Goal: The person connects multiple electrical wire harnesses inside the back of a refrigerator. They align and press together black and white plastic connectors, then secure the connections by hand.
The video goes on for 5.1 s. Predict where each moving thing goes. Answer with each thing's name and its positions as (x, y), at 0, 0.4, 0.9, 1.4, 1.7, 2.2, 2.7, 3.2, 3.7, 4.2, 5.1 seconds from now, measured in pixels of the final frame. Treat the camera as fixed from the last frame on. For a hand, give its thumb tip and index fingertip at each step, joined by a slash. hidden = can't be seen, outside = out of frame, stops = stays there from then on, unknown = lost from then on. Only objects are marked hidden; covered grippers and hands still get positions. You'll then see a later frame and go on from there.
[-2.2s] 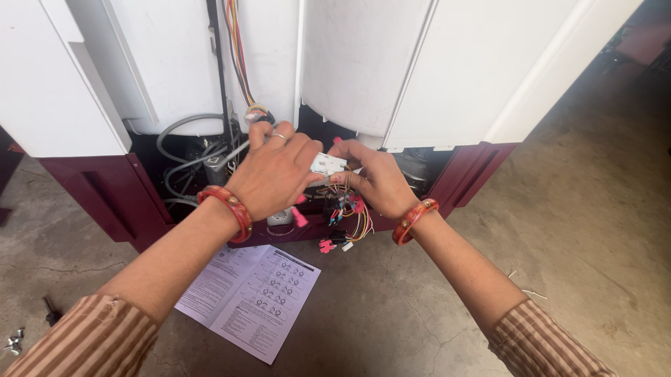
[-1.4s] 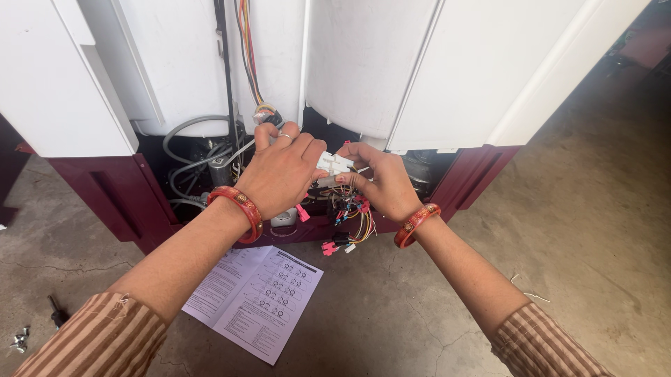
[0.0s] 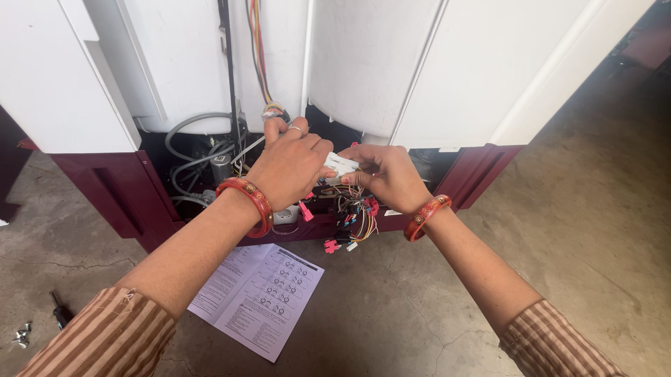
left hand: (329, 172)/(318, 161) (328, 169)/(323, 157) (327, 166)/(326, 152) (320, 162)/(326, 145) (327, 162)/(326, 146) (327, 165)/(328, 147) (326, 170)/(321, 155) (325, 167)/(321, 152) (324, 165)/(320, 153) (324, 168)/(318, 156) (338, 164)/(337, 160)
right hand: (344, 181)/(339, 156) (351, 180)/(352, 154) (350, 179)/(350, 153) (349, 175)/(350, 150) (347, 176)/(350, 151) (345, 178)/(349, 153) (345, 178)/(345, 152) (349, 172)/(345, 149) (341, 172)/(338, 149) (339, 171)/(335, 149) (353, 167)/(344, 157)

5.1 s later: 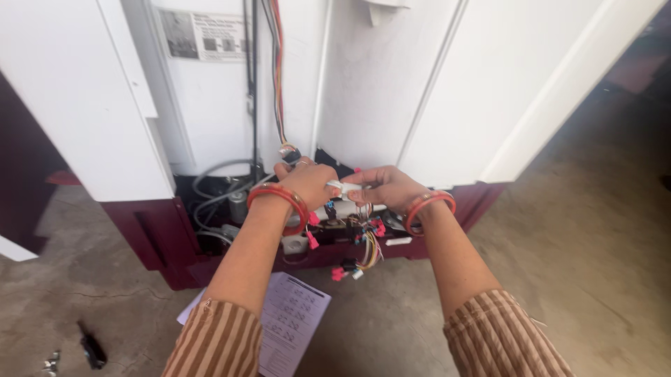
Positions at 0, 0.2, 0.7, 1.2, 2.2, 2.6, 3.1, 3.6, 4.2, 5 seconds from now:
white plastic plug connector with wires: (334, 185) (336, 182) (332, 179) (324, 174) (329, 168) (326, 170) (326, 166) (329, 168) stops
white plastic socket connector with wires: (351, 188) (352, 185) (344, 183) (339, 173) stops
left hand: (335, 193)/(333, 190) (333, 189)/(333, 183) (332, 181)/(327, 181) (323, 180)/(320, 177) (326, 174)/(328, 166) (326, 180)/(329, 165) (326, 175)/(319, 161) (320, 177)/(319, 168) (314, 180)/(318, 169) (320, 182)/(325, 163)
right hand: (349, 197)/(340, 188) (352, 194)/(348, 183) (344, 182)/(337, 181) (336, 180)/(330, 172) (341, 181)/(334, 164) (343, 180)/(336, 164) (341, 180)/(339, 161) stops

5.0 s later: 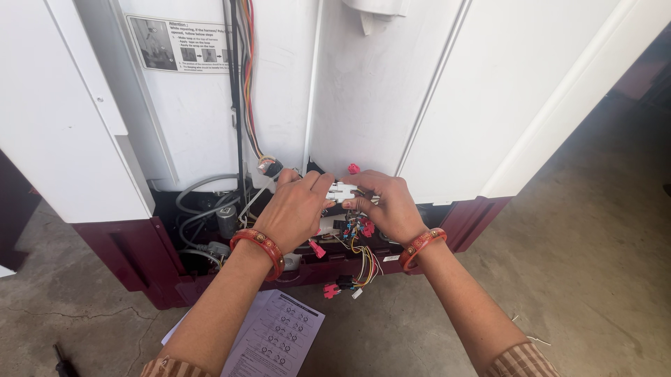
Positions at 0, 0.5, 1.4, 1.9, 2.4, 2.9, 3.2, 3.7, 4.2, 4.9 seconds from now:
left hand: (324, 204)/(329, 184) (324, 202)/(328, 189) (322, 199)/(325, 190) (318, 206)/(323, 197) (319, 204)/(322, 196) (325, 200)/(329, 185) (318, 196)/(325, 184) (323, 200)/(325, 180) (321, 198)/(323, 182) (334, 201)/(335, 173)
right hand: (343, 206)/(342, 180) (345, 205)/(344, 181) (346, 202)/(336, 184) (343, 204)/(337, 185) (343, 202)/(338, 185) (352, 197)/(342, 181) (350, 194)/(338, 186) (352, 188)/(342, 183) (351, 188)/(340, 182) (350, 196)/(347, 175)

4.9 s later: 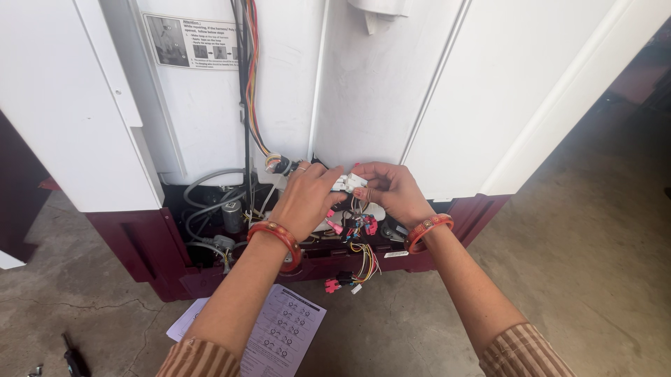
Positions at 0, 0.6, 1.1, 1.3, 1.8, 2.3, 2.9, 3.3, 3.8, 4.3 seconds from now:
white plastic socket connector with wires: (356, 182) (351, 190) (350, 185) (348, 187) (348, 190) (345, 193) (350, 190) stops
left hand: (339, 197)/(341, 169) (331, 201)/(330, 183) (331, 189)/(329, 179) (330, 182)/(329, 178) (329, 178)/(327, 179) (332, 167)/(324, 174) (334, 198)/(333, 181) (332, 194)/(328, 182) (329, 195)/(330, 185) (329, 196)/(325, 187)
right hand: (355, 193)/(352, 172) (352, 205)/(349, 183) (351, 194)/(344, 176) (351, 193)/(340, 177) (353, 187)/(337, 182) (348, 181)/(339, 190) (354, 182)/(347, 189) (355, 180)/(346, 186) stops

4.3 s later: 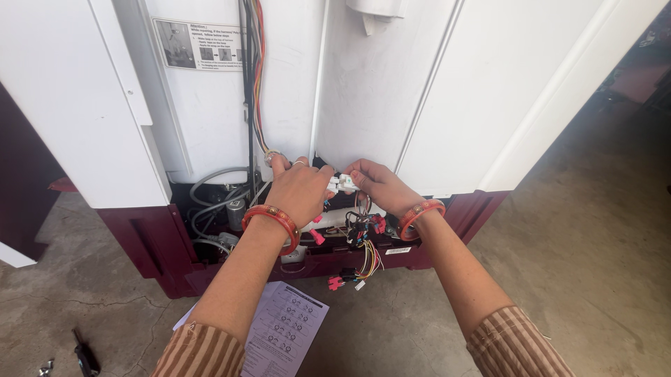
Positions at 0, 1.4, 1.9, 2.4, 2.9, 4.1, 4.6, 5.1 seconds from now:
right hand: (350, 173)/(345, 180) (349, 179)/(341, 180) (348, 190)/(348, 172) (351, 194)/(347, 172) (357, 189)/(351, 170) (353, 192)/(349, 170) (350, 186)/(338, 174) (351, 178)/(344, 181)

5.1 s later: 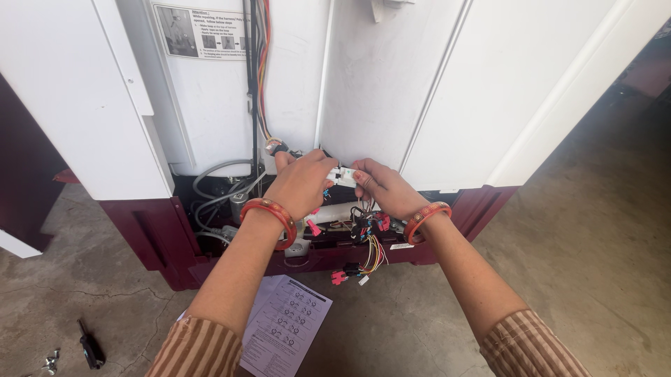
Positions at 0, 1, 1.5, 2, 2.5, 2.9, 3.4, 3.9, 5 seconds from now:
right hand: (356, 172)/(349, 175) (354, 168)/(350, 174) (352, 167)/(349, 175) (351, 169)/(349, 174) (355, 166)/(360, 182) (359, 166)/(355, 180) (353, 182)/(347, 173) stops

